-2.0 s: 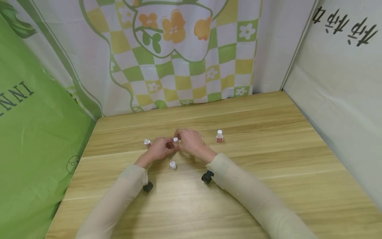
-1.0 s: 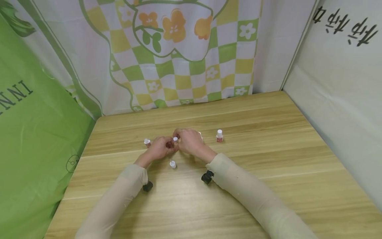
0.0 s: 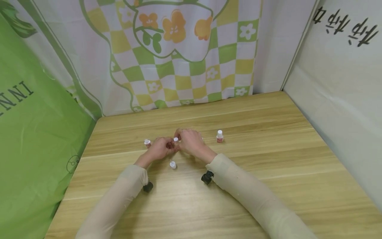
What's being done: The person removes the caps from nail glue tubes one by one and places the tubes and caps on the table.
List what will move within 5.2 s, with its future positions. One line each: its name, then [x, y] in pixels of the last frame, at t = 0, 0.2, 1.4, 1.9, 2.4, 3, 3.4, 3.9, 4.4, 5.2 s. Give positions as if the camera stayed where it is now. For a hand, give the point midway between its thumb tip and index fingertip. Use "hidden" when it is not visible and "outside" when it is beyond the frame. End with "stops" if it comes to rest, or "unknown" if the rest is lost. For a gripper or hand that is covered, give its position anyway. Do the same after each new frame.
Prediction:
nail glue bottle with pink label: [177, 145] [177, 145] [176, 145] [176, 145] [177, 145] [177, 145] [177, 145] [175, 146] [175, 143] [171, 138]
white nail glue cap: [176, 139] [176, 140] [176, 140] [176, 140] [176, 139] [175, 139] [176, 138] [175, 134] [177, 131] [179, 132]
left hand: [179, 149] [179, 149] [179, 149] [179, 149] [179, 148] [179, 148] [179, 148] [178, 148] [177, 147] [173, 141]
right hand: [179, 141] [178, 140] [178, 140] [178, 140] [179, 140] [178, 140] [178, 138] [177, 134] [178, 130] [180, 133]

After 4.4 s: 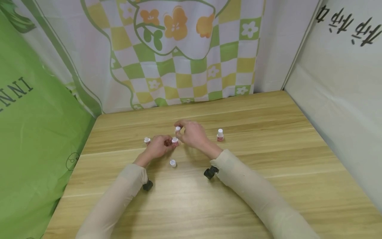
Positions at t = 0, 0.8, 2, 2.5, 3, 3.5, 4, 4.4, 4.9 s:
nail glue bottle with pink label: [175, 141] [171, 136] [169, 133] stops
white nail glue cap: [178, 129] [180, 130] [184, 137] [185, 140] [186, 146] [186, 150] [185, 155] [186, 158] [187, 161]
left hand: [177, 145] [174, 140] [170, 139] [170, 142] [173, 145] [177, 145] [179, 145] stops
right hand: [179, 128] [181, 131] [186, 137] [186, 141] [186, 145] [186, 150] [188, 155] [189, 158] [191, 161]

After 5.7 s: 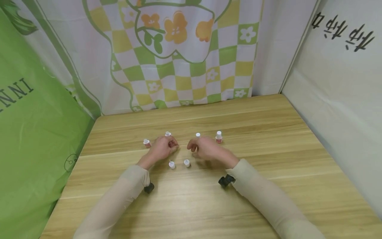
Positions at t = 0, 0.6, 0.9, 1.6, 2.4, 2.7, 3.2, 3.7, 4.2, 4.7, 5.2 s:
nail glue bottle with pink label: [198, 138] [199, 141] [198, 140] [198, 141] [191, 142] [188, 142] [185, 143] stops
white nail glue cap: [198, 135] [198, 136] [198, 136] [198, 136] [190, 136] [188, 137] [184, 138] [182, 139] stops
right hand: [195, 151] [198, 141] [199, 137] [200, 135] [193, 138] [190, 138] [187, 139] stops

